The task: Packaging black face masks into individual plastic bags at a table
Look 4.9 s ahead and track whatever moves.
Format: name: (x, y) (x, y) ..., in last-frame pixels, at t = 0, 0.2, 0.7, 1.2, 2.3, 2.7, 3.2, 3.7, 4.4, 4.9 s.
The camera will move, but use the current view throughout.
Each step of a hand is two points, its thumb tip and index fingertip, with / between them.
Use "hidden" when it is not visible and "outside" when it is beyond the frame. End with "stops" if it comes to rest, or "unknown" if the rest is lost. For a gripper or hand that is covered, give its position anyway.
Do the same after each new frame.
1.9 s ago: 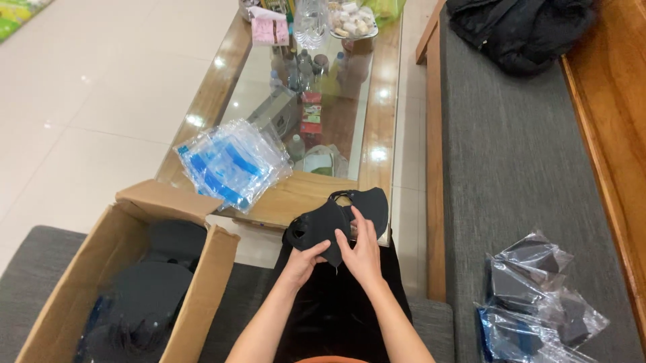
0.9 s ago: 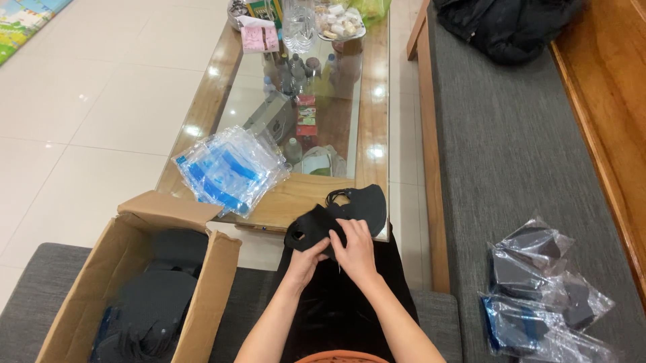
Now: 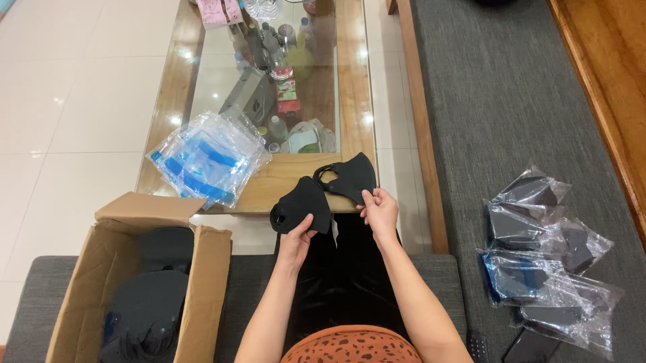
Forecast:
stack of black face masks: (302, 208) (302, 208) (305, 209) (305, 213) (302, 210) (300, 207) (301, 209) (303, 207) (311, 210) (317, 224)
black face mask: hidden hidden hidden hidden (316, 198) (349, 176) stops
left hand: (311, 216)/(302, 203) (310, 215)/(301, 203) (312, 215)/(303, 201) (323, 219)/(314, 207) (320, 220)/(307, 205) (312, 218)/(302, 205) (312, 218)/(303, 206) (313, 218)/(304, 206) (325, 221)/(313, 207) (334, 229)/(327, 219)
right hand: (364, 193)/(363, 195) (364, 192)/(364, 194) (363, 192)/(373, 183) (318, 197)/(317, 181) (328, 211)/(328, 204) (360, 192)/(360, 189) (366, 191)/(376, 182) (364, 192)/(370, 182) (326, 212)/(336, 185) (331, 212)/(330, 199)

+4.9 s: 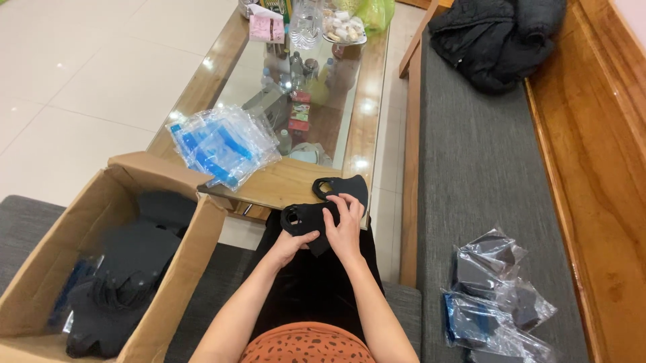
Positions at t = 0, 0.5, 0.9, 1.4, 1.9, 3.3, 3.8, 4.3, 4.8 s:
stack of black face masks: (308, 221) (306, 220) (297, 211) (292, 205) (299, 210) (301, 210) (299, 213) (300, 217) (302, 217)
black face mask: hidden hidden (309, 205) (342, 189) stops
left hand: (321, 231)/(315, 222) (320, 230)/(315, 220) (314, 219)/(299, 206) (302, 214)/(294, 204) (307, 219)/(297, 206) (307, 222)/(302, 208) (308, 224)/(301, 209) (311, 227)/(308, 214) (314, 230)/(309, 217)
right hand: (326, 209)/(328, 198) (324, 215)/(331, 204) (320, 223)/(322, 218) (352, 203)/(352, 202) (356, 206)/(364, 202) (330, 212)/(331, 203) (316, 203)/(323, 184) (317, 202)/(321, 187) (320, 204)/(323, 195)

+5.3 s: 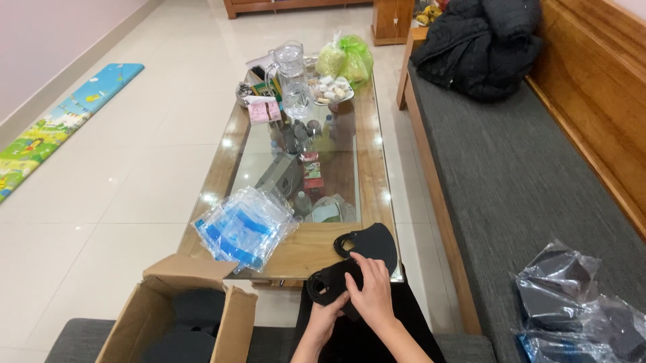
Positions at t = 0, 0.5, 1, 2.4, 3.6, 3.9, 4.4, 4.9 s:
black face mask: hidden (334, 269) (370, 244) (367, 248) (367, 248) (367, 248) hidden hidden
black face mask: hidden hidden hidden hidden hidden (333, 271) (365, 244) (369, 247)
left hand: (348, 293)/(343, 282) (336, 286)/(328, 271) (331, 286)/(324, 274) (340, 284)/(325, 272) (345, 288)/(339, 278) (339, 285)/(327, 274) (335, 288)/(323, 276) (336, 290)/(325, 275)
right hand: (348, 274)/(351, 254) (348, 282)/(347, 275) (385, 258)/(391, 253) (344, 280)/(350, 256) (345, 276)/(347, 267) (343, 288)/(341, 281) (378, 258)/(380, 254) (382, 259)/(394, 245)

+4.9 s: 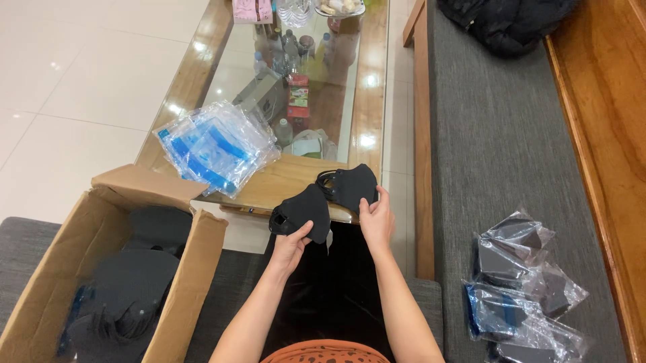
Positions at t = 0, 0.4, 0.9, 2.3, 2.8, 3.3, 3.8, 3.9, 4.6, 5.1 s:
black face mask: hidden hidden hidden hidden (314, 208) (353, 188) stops
left hand: (312, 224)/(302, 208) (312, 223)/(300, 208) (313, 223)/(299, 206) (321, 226)/(316, 219) (319, 227)/(308, 214) (311, 222)/(304, 212) (315, 223)/(307, 210) (315, 223)/(306, 211) stops
right hand: (365, 200)/(378, 189) (360, 191)/(374, 178) (352, 195)/(369, 179) (325, 213)/(327, 208) (325, 220)/(325, 215) (365, 204)/(368, 199) (366, 203)/(378, 191) stops

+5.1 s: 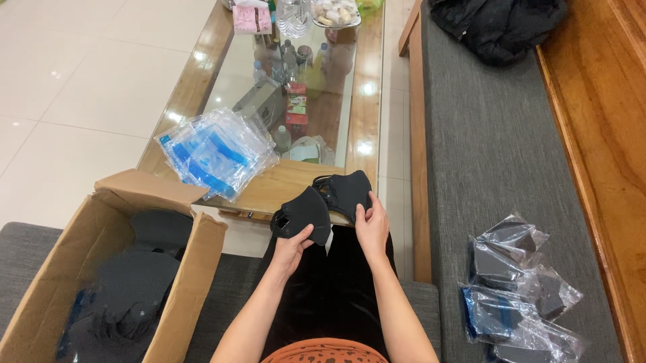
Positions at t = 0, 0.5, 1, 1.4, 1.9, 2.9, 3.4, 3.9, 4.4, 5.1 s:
black face mask: hidden hidden hidden (309, 209) (330, 195) (348, 192) stops
left hand: (313, 226)/(300, 213) (322, 232)/(313, 220) (323, 234)/(317, 226) (311, 224)/(303, 213) (310, 225)/(300, 214) (314, 225)/(304, 212) (313, 222)/(305, 210) (316, 225)/(311, 216) (324, 233)/(318, 232) (311, 220)/(307, 218)
right hand: (362, 206)/(370, 194) (325, 209)/(329, 187) (322, 213)/(320, 212) (314, 228)/(318, 215) (344, 211)/(344, 206) (362, 207)/(374, 194) (360, 207)/(368, 196) (327, 223)/(335, 201) (328, 212)/(326, 201) (320, 223)/(320, 218)

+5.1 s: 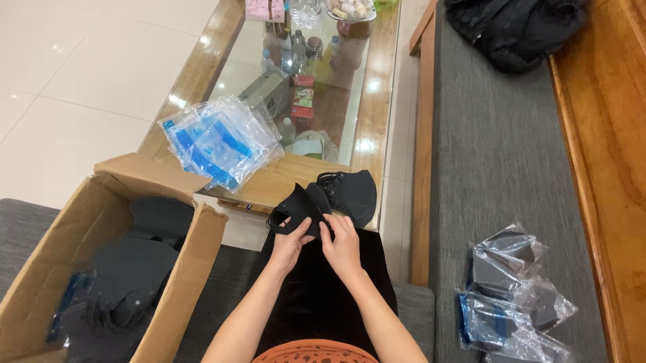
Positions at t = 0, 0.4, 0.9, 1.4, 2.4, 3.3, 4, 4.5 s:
stack of black face masks: (296, 213) (299, 218) (302, 210) (305, 212) stops
black face mask: (313, 204) (319, 206) (352, 191) (354, 191) (353, 191) (355, 193) hidden hidden
left hand: (312, 217)/(308, 214) (319, 222)/(309, 214) (312, 219)/(303, 212) (318, 219)/(306, 213) (316, 220)/(310, 212) (327, 228)/(322, 224) (310, 218)/(304, 210) (314, 221)/(308, 210)
right hand: (322, 221)/(323, 216) (341, 214)/(341, 208) (364, 210)/(370, 205) (363, 209)/(368, 200) (361, 210)/(367, 200) (329, 217)/(331, 211) (362, 209)/(364, 205) (366, 208)/(377, 198)

